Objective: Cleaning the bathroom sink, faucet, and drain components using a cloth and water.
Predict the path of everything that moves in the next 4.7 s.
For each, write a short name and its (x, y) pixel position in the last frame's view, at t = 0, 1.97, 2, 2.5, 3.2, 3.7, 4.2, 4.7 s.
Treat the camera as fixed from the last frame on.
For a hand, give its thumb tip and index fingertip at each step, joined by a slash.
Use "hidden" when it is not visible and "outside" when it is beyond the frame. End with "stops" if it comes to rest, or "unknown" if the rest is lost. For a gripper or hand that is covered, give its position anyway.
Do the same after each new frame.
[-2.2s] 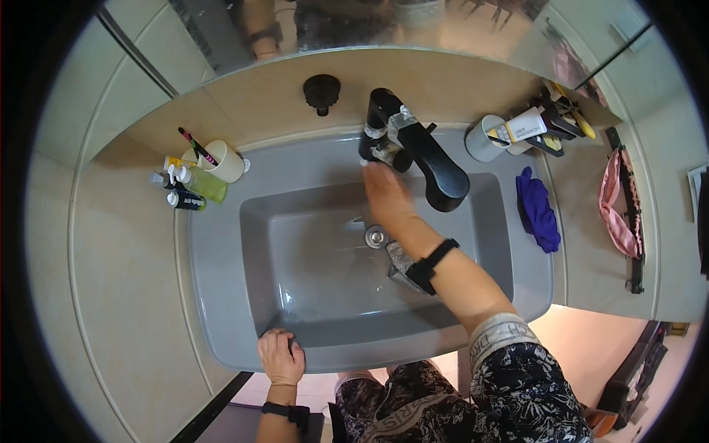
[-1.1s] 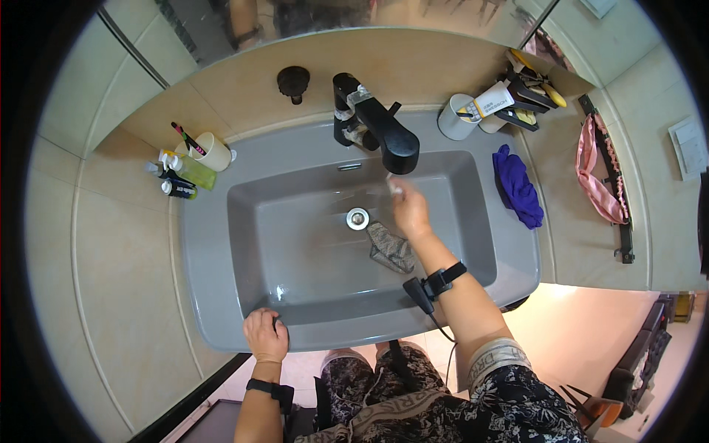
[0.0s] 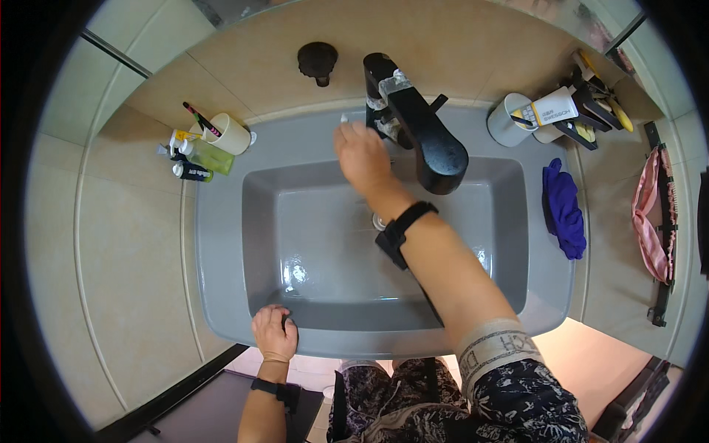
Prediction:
small white tissue wad: (345, 119) (567, 345) (567, 335) hidden hidden hidden hidden hidden
gray cleaning cloth: (410, 250) (410, 250) (410, 250) (413, 251) (397, 174) (386, 167) (398, 143) (397, 146)
left hand: (288, 322)/(286, 315) (273, 304)/(272, 302) (273, 304)/(272, 302) (282, 309)/(282, 309) (249, 256)/(240, 229) (253, 255)/(243, 224) stops
right hand: (345, 144)/(341, 138) (563, 351)/(559, 346) (565, 348)/(558, 347) (437, 274)/(437, 270) (400, 170)/(404, 155) (332, 180)/(359, 154) (338, 118)/(377, 120) (340, 128)/(373, 121)

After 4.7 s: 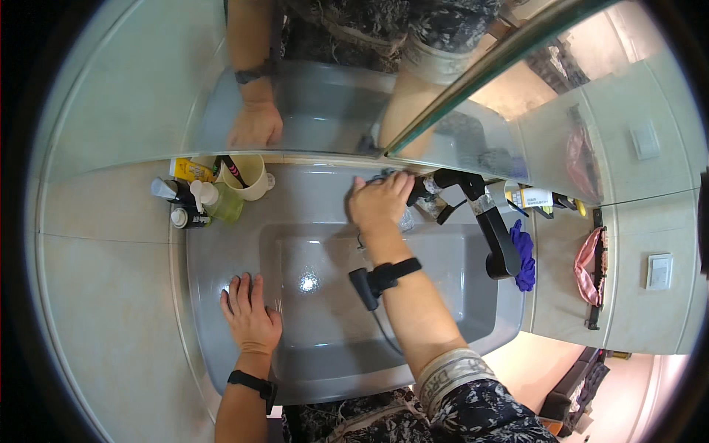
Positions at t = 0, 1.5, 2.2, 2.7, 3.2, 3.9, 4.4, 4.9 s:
gray cleaning cloth: (399, 202) (435, 205) hidden hidden (391, 173) (436, 155) (447, 149) (449, 160)
left hand: (266, 310)/(256, 278) (252, 309)/(244, 278) (322, 372)/(318, 359) (327, 369)/(323, 359) (327, 371)/(324, 363) (332, 368)/(330, 361) stops
right hand: (360, 183)/(387, 179) (442, 210)/(447, 211) (412, 205)/(401, 182) (420, 203)/(414, 183) (431, 184)/(422, 163) (459, 176)/(470, 165) (462, 179)/(463, 177) (461, 178)/(486, 163)

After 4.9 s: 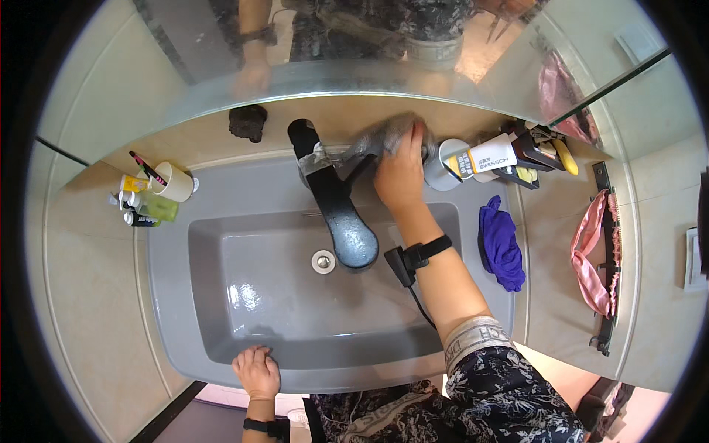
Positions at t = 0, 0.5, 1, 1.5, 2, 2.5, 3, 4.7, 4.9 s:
gray cleaning cloth: (390, 135) (427, 125) (396, 163) (326, 167) (249, 176) (235, 157) (249, 129) (230, 152) (238, 158)
left hand: (268, 359)/(268, 353) (267, 361)/(267, 355) (268, 361)/(268, 355) (258, 354)/(253, 343) (203, 283)/(202, 262) (205, 286)/(205, 269) stops
right hand: (383, 151)/(413, 125) (392, 141)/(405, 142) (366, 180)/(364, 163) (357, 211)/(345, 195) (261, 174)/(255, 169) (241, 153)/(236, 145) (235, 168)/(239, 142) (222, 183)/(215, 161) (228, 186)/(218, 164)

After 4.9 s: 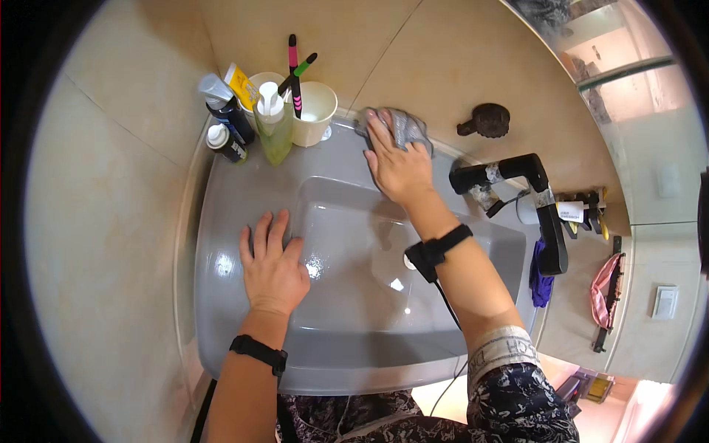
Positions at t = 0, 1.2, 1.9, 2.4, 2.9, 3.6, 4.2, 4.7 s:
gray cleaning cloth: (399, 127) (490, 236) (514, 224) (439, 263) (459, 263) (444, 281) (410, 241) (452, 212)
black faucet lever handle: (505, 203) (505, 203) (509, 209) (518, 217) stops
left hand: (294, 264)/(298, 246) (291, 261)/(295, 245) (279, 257)/(288, 238) (406, 305)/(405, 287) (457, 259)/(450, 250) (441, 271)/(433, 262) (454, 244)/(418, 198) (485, 207)/(457, 173)
right hand: (368, 150)/(365, 120) (501, 226)/(506, 219) (518, 215)/(520, 197) (460, 248)/(456, 241) (472, 280)/(468, 267) (466, 289)/(467, 260) (487, 305)/(482, 297) (383, 367)/(354, 350)

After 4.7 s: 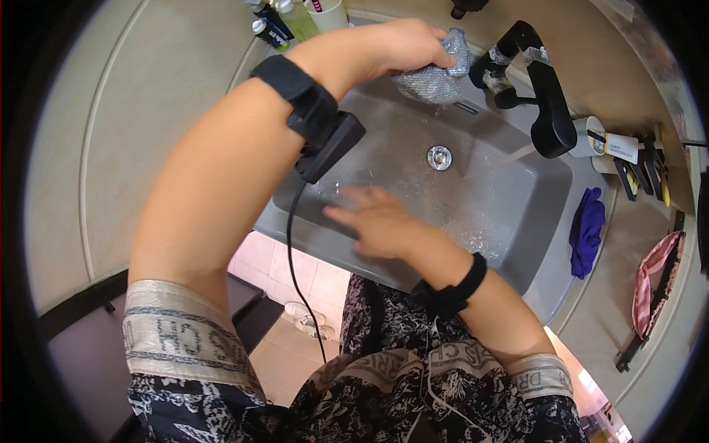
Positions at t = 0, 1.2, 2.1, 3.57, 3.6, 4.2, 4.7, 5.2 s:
gray cleaning cloth: (434, 75) (473, 138) hidden (524, 188) (525, 187) (519, 173) (406, 161) (302, 160)
left hand: (460, 64)/(445, 46) (461, 118)/(466, 112) (488, 164)/(502, 167) (520, 156)/(530, 161) (525, 158)/(533, 163) (512, 143)/(521, 146) (446, 157)/(447, 178) (306, 163)/(304, 146)
right hand: (359, 244)/(334, 212) (432, 226)/(430, 226) (487, 155)/(486, 155) (525, 182)/(532, 160) (532, 181)/(540, 159) (531, 210)/(532, 195) (501, 220)/(508, 206) (541, 105)/(572, 84)

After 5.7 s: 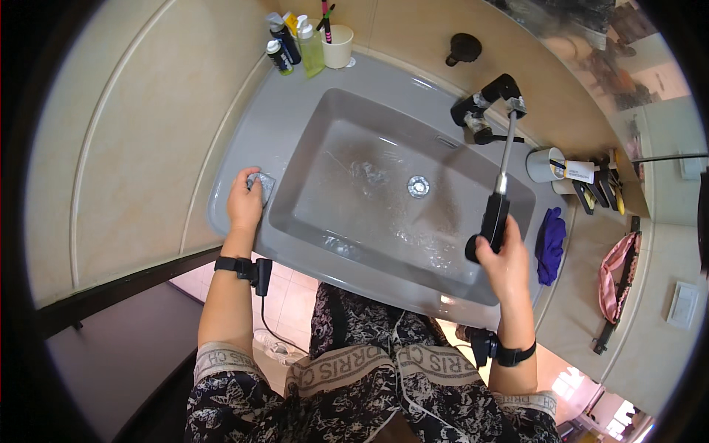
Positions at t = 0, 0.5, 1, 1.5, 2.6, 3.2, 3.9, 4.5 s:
black pull-out faucet spray head: (491, 225) (435, 220) (431, 218) (409, 189) (461, 203) (480, 189) (548, 197) (562, 195)
right hand: (479, 238)/(503, 212) (423, 225)/(439, 212) (420, 221)/(434, 204) (391, 194)/(412, 182) (443, 208)/(468, 198) (462, 194)/(490, 186) (548, 210)/(558, 183) (568, 214)/(569, 174)

